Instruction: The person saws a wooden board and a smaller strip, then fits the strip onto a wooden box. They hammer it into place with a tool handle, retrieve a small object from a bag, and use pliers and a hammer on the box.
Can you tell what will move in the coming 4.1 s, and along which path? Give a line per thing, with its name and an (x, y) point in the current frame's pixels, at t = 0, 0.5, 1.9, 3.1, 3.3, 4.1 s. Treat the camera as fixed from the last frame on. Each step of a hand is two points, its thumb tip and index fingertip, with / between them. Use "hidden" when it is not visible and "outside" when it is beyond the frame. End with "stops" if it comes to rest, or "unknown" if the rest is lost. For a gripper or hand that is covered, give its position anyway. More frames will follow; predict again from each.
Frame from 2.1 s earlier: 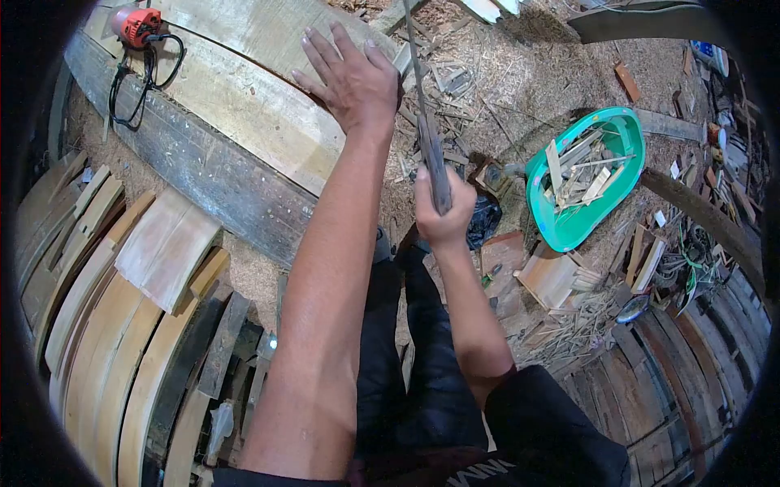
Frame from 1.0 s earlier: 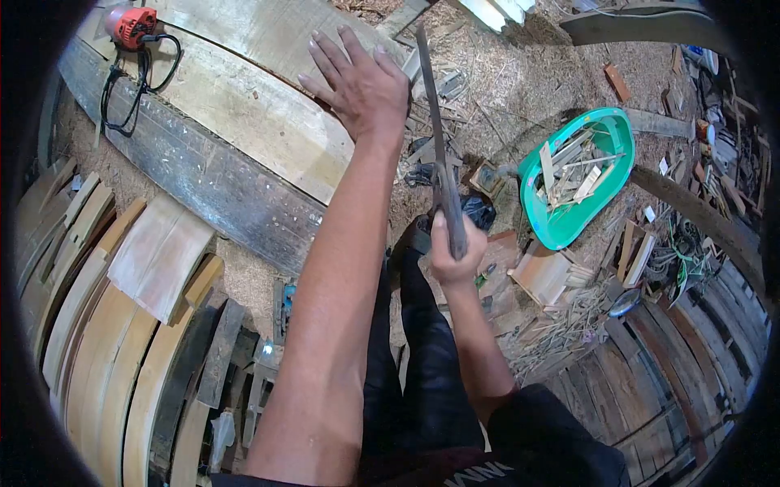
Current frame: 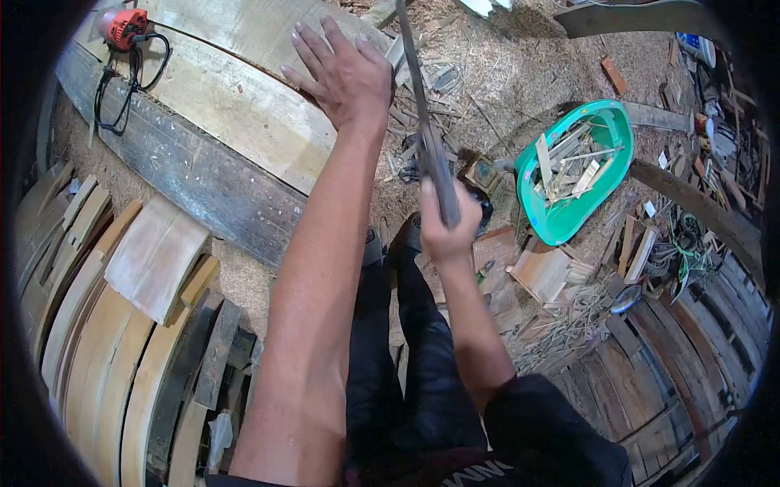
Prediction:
hand saw with dark handle: (425, 122) (427, 138) (426, 132) (427, 129) (420, 92) (429, 144)
right hand: (426, 182)/(429, 198) (423, 203)/(423, 209) (424, 202)/(426, 215) (430, 197)/(429, 207) (421, 155)/(428, 174) (427, 210)/(427, 211)

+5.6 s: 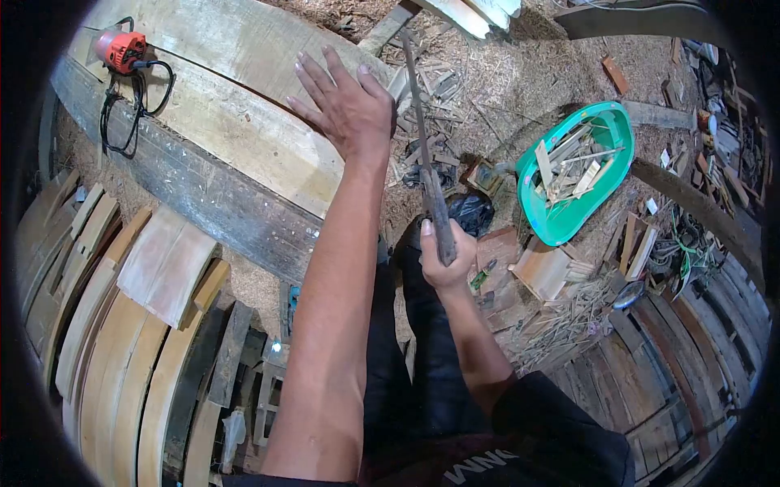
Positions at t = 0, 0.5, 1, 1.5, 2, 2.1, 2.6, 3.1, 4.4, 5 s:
hand saw with dark handle: (425, 158) (426, 170) (417, 126) (424, 176) (421, 118) (449, 124) (425, 178) (419, 153) (419, 126) (513, 95)
left hand: (365, 69)/(324, 47) (365, 70)/(327, 48) (366, 72)/(324, 49) (365, 70)/(326, 48) (364, 72)/(323, 49) (365, 72)/(324, 49) (366, 72)/(325, 49) (364, 71)/(325, 49) (368, 74)/(331, 46) (406, 96)/(380, 58)
right hand: (425, 225)/(433, 240) (423, 238)/(428, 248) (412, 199)/(412, 207) (421, 228)/(420, 230) (423, 176)/(421, 187) (441, 180)/(439, 189) (425, 234)/(434, 250) (418, 208)/(425, 221) (412, 187)/(420, 201) (481, 156)/(477, 176)

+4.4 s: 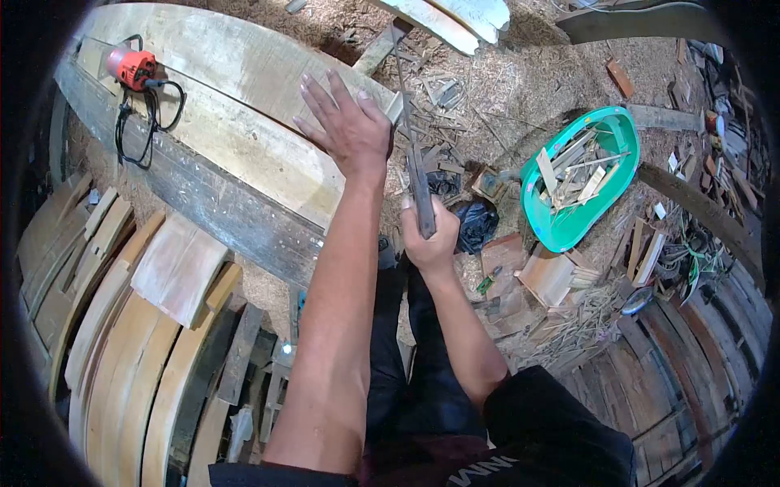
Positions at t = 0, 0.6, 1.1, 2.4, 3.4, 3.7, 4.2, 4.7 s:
hand saw with dark handle: (411, 144) (493, 114) (620, 478) hidden hidden (429, 314) (398, 197) (402, 192)
narrow wooden strip: (394, 112) (394, 112) (345, 446) hidden outside (311, 270) (374, 139) (373, 132)
left hand: (363, 95)/(327, 69) (398, 116)/(372, 80) (340, 469)/(383, 429) unknown
right hand: (404, 201)/(412, 214) (464, 173)/(462, 192) outside/(492, 468) unknown

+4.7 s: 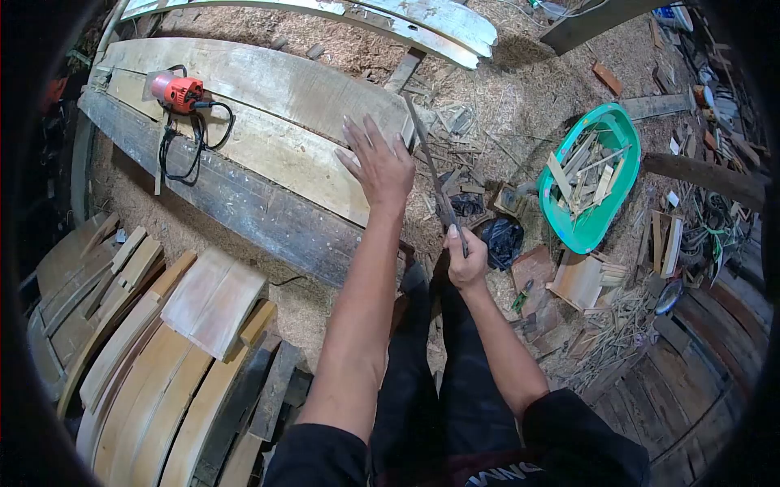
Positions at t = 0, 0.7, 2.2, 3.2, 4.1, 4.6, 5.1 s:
hand saw with dark handle: (438, 183) (437, 190) (418, 122) (429, 134) (431, 155) (459, 108) (481, 85)
narrow wooden strip: (407, 136) hidden (395, 111) (393, 111) (392, 111) (392, 112) (392, 124)
right hand: (450, 227)/(449, 242) (450, 235)/(451, 250) (440, 155)/(447, 177) (455, 174)/(461, 192) (466, 178)/(477, 200) (471, 152)/(476, 170) (482, 162)/(483, 172)

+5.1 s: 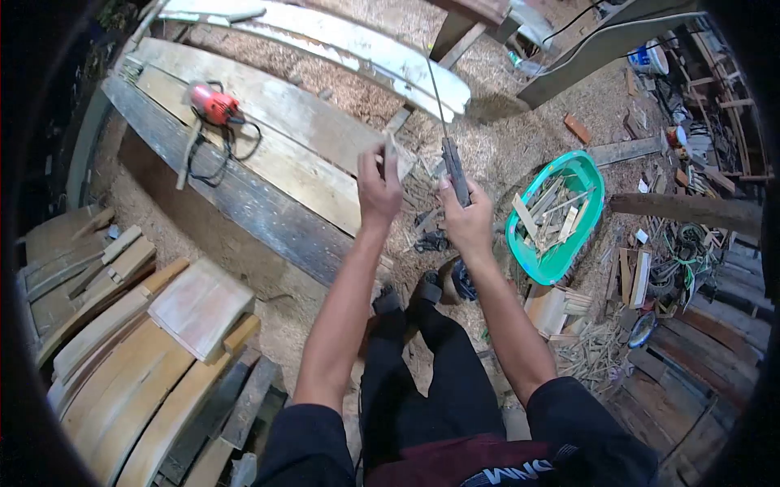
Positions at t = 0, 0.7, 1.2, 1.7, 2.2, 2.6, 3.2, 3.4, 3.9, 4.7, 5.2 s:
hand saw with dark handle: (445, 134) hidden hidden hidden hidden hidden hidden outside outside hidden hidden
narrow wooden strip: (389, 156) hidden hidden hidden hidden outside outside outside outside (197, 394) outside

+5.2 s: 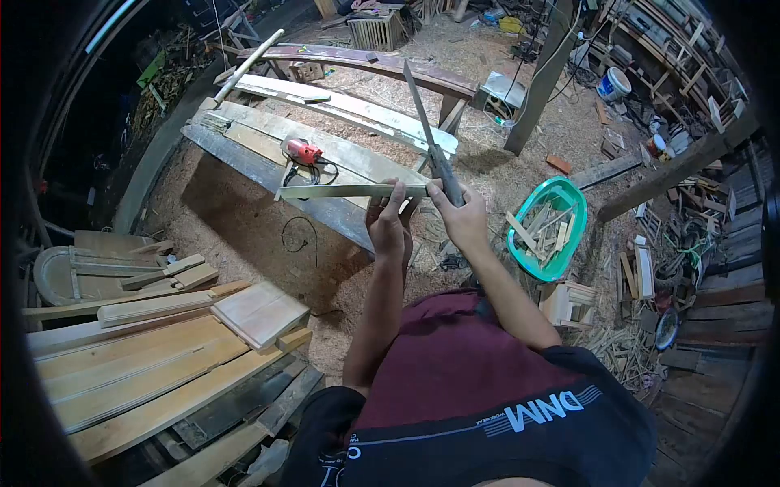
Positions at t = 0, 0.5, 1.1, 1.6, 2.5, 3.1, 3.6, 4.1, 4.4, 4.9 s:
hand saw with dark handle: (431, 142) (417, 157) (408, 156) (406, 161) (446, 199) (434, 209) (428, 216) (427, 211) (427, 210) (431, 216)
narrow wooden strip: (353, 191) (347, 207) (338, 221) (339, 211) (399, 194) (396, 178) stops
left hand: (398, 187)/(392, 179) (383, 201)/(377, 190) (366, 214)/(364, 191) (371, 209)/(369, 195) (411, 201)/(402, 197) (416, 205)/(414, 191) stops
right hand: (432, 185)/(433, 191) (427, 195)/(422, 204) (408, 212)/(409, 205) (409, 204)/(410, 205) (455, 220)/(456, 230) (441, 225)/(444, 236) (433, 230)/(435, 239) (434, 225)/(438, 236) (434, 224)/(439, 235) (437, 230)/(440, 241)

